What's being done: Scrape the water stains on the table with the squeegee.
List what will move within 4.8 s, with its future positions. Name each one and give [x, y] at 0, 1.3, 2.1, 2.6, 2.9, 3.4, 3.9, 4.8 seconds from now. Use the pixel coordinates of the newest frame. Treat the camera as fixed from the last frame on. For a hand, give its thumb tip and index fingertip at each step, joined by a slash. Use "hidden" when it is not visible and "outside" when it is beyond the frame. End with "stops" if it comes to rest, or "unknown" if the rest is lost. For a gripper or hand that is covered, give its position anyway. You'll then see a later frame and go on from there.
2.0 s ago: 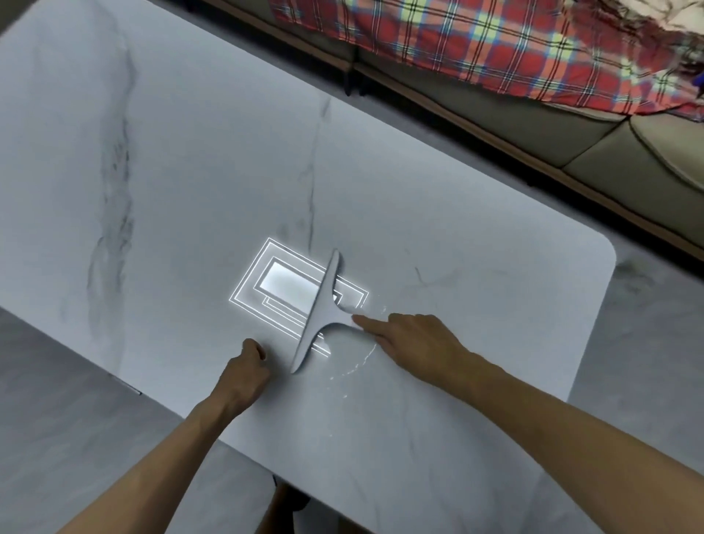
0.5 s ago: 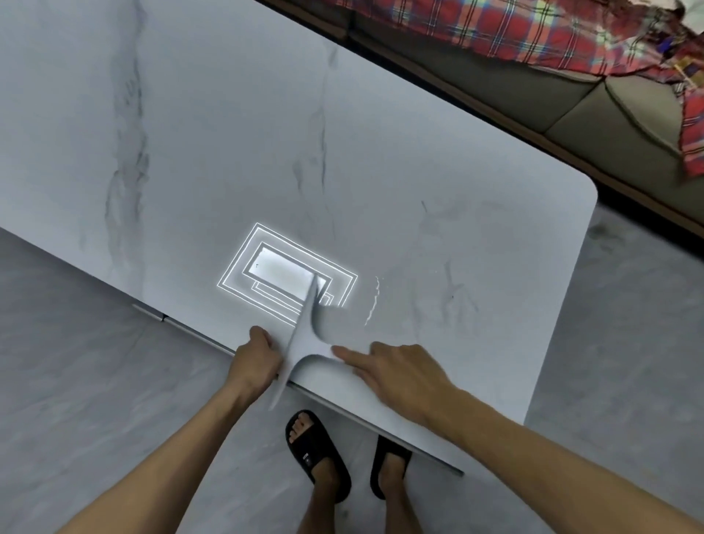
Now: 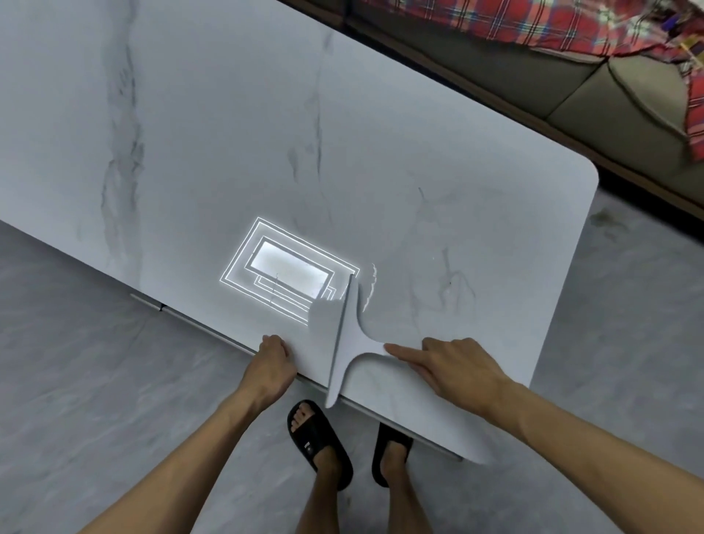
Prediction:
white squeegee with grey handle: [368, 346] [353, 346] [369, 368] [467, 367] [421, 364] [386, 297] [490, 285] [511, 128]
left hand: [285, 363]/[288, 360] [265, 370]/[269, 360] [319, 374]/[322, 368] [377, 398]/[376, 388] [342, 392]/[337, 375] [344, 364]/[340, 352] [377, 338]/[372, 329] [428, 294]/[421, 287]
right hand: [412, 356]/[387, 337] [396, 358]/[372, 338] [416, 371]/[380, 356] [537, 393]/[498, 370] [460, 353]/[425, 347] [432, 297]/[402, 287] [528, 293]/[500, 273] [537, 156]/[513, 140]

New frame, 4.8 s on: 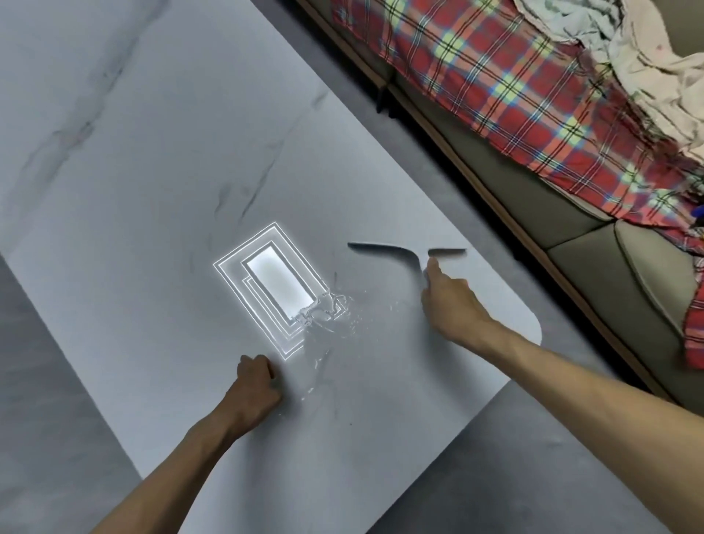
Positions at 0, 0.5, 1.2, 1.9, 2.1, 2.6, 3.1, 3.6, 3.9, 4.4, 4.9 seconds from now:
white squeegee with grey handle: [422, 254] [416, 219] [428, 265] [366, 364] [390, 345] [427, 330] [475, 247] [513, 318] [507, 329] [537, 323] [439, 379]
left hand: [266, 393]/[268, 380] [276, 387]/[277, 376] [265, 405]/[266, 392] [251, 416]/[257, 404] [254, 408]/[260, 397] [301, 381]/[309, 371] [336, 369]/[339, 361] [339, 372]/[340, 359] [331, 377]/[335, 369] [286, 391]/[292, 381] [251, 401]/[260, 386]
right hand: [434, 296]/[425, 267] [427, 251]/[422, 225] [442, 291]/[438, 265] [415, 410]/[384, 362] [432, 382]/[401, 339] [467, 373]/[445, 332] [495, 287]/[482, 256] [531, 349]/[524, 313] [506, 375]/[518, 333] [520, 367]/[541, 332] [427, 411]/[434, 381]

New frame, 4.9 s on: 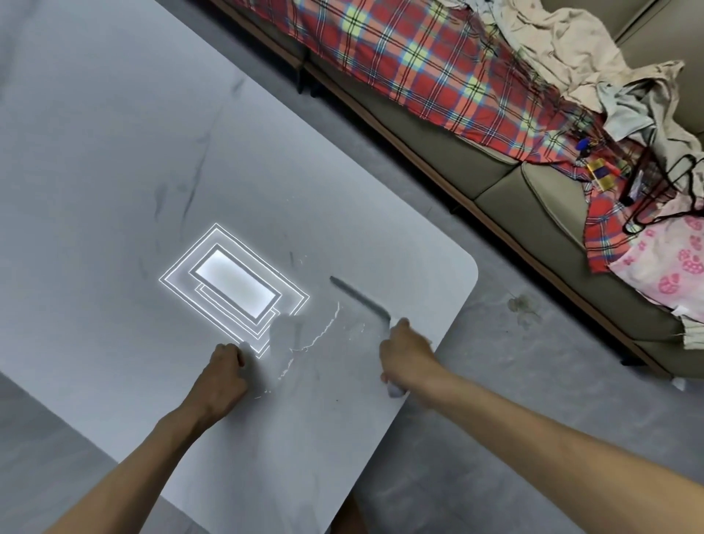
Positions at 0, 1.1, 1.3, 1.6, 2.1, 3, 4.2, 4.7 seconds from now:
white squeegee with grey handle: [395, 320] [316, 249] [301, 297] [207, 337] [79, 377] [342, 304] [411, 344] [418, 319]
left hand: [232, 382]/[238, 368] [176, 411]/[186, 393] [159, 427]/[171, 409] [108, 426]/[114, 416] [61, 465]/[57, 454] [199, 461]/[206, 459] [230, 497]/[234, 489] [233, 494]/[235, 481]
right hand: [389, 348]/[391, 324] [334, 291]/[324, 250] [324, 351]/[312, 304] [248, 372]/[222, 334] [147, 372]/[105, 359] [356, 330]/[352, 300] [420, 369]/[419, 356] [409, 360]/[423, 327]

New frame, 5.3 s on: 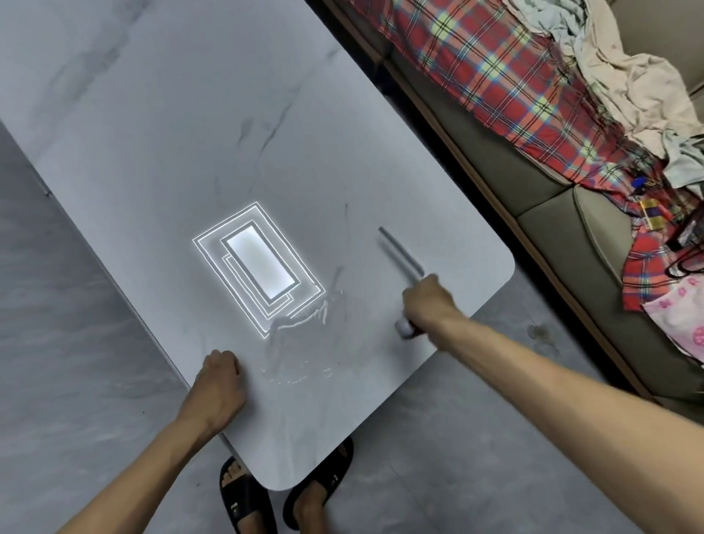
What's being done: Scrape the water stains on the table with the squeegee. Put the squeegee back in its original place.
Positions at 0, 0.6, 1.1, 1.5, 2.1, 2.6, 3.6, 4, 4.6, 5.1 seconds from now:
white squeegee with grey handle: [424, 279] [350, 284] [410, 308] [362, 358] [331, 340] [225, 323] [248, 405] [293, 416] [282, 383] outside
left hand: [223, 388]/[233, 379] [217, 393]/[228, 381] [218, 412]/[230, 396] [206, 429]/[219, 412] [176, 441]/[185, 422] [135, 420]/[135, 412] [201, 424]/[207, 406] [207, 421]/[213, 408] [226, 452]/[237, 446] unknown
right hand: [422, 285]/[431, 276] [345, 354]/[351, 293] [407, 348]/[405, 317] [339, 396]/[360, 365] [319, 411]/[325, 355] [228, 370]/[228, 330] [285, 431]/[262, 399] [334, 449]/[307, 415] [307, 442]/[315, 450] unknown

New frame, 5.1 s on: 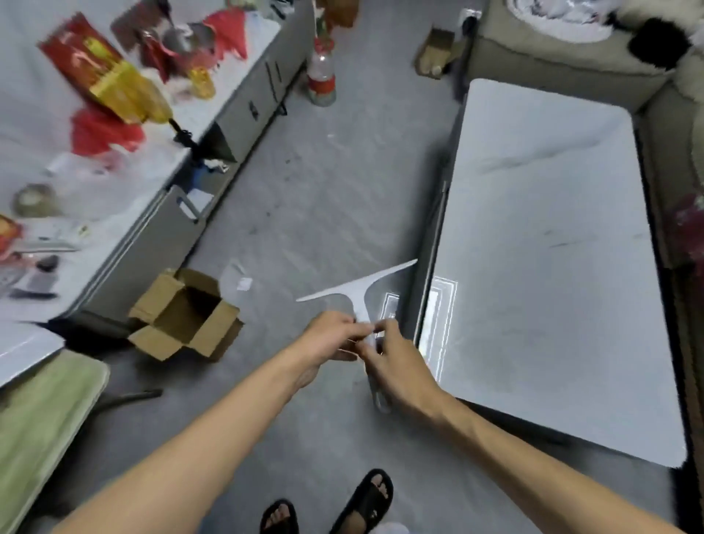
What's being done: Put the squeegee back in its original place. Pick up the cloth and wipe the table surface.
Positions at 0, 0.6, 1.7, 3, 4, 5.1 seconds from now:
white squeegee with grey handle: [360, 307] outside outside outside outside hidden
folded grey-brown cloth: hidden outside outside outside outside [539, 350]
left hand: [373, 328]/[368, 338] outside outside outside [171, 518]/[171, 525] [433, 318]/[424, 317]
right hand: [358, 338]/[369, 335] outside outside outside/[109, 529] outside [537, 365]/[554, 348]

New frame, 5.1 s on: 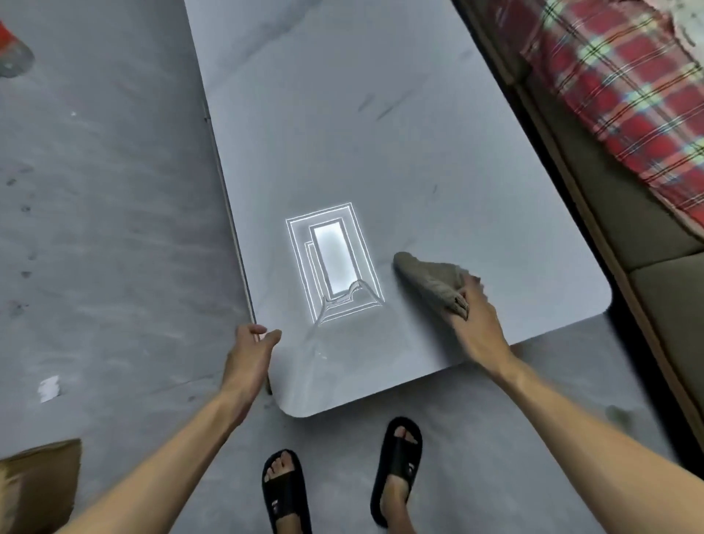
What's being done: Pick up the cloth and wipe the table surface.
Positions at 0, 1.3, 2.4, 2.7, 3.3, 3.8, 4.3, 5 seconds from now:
folded grey-brown cloth: [438, 286] [324, 296] [304, 321] [316, 338] [377, 328] [394, 323] [461, 309] [550, 282]
left hand: [276, 332]/[267, 333] [259, 329]/[264, 334] [254, 337]/[271, 335] [264, 340]/[269, 336] [303, 341]/[277, 338] [311, 341]/[284, 341] [372, 324]/[352, 314] [402, 323]/[392, 312]
right hand: [440, 316]/[452, 278] [301, 311]/[298, 291] [260, 339]/[267, 297] [277, 359]/[274, 317] [339, 341]/[345, 297] [359, 334]/[364, 293] [422, 301]/[451, 271] [513, 274]/[537, 250]

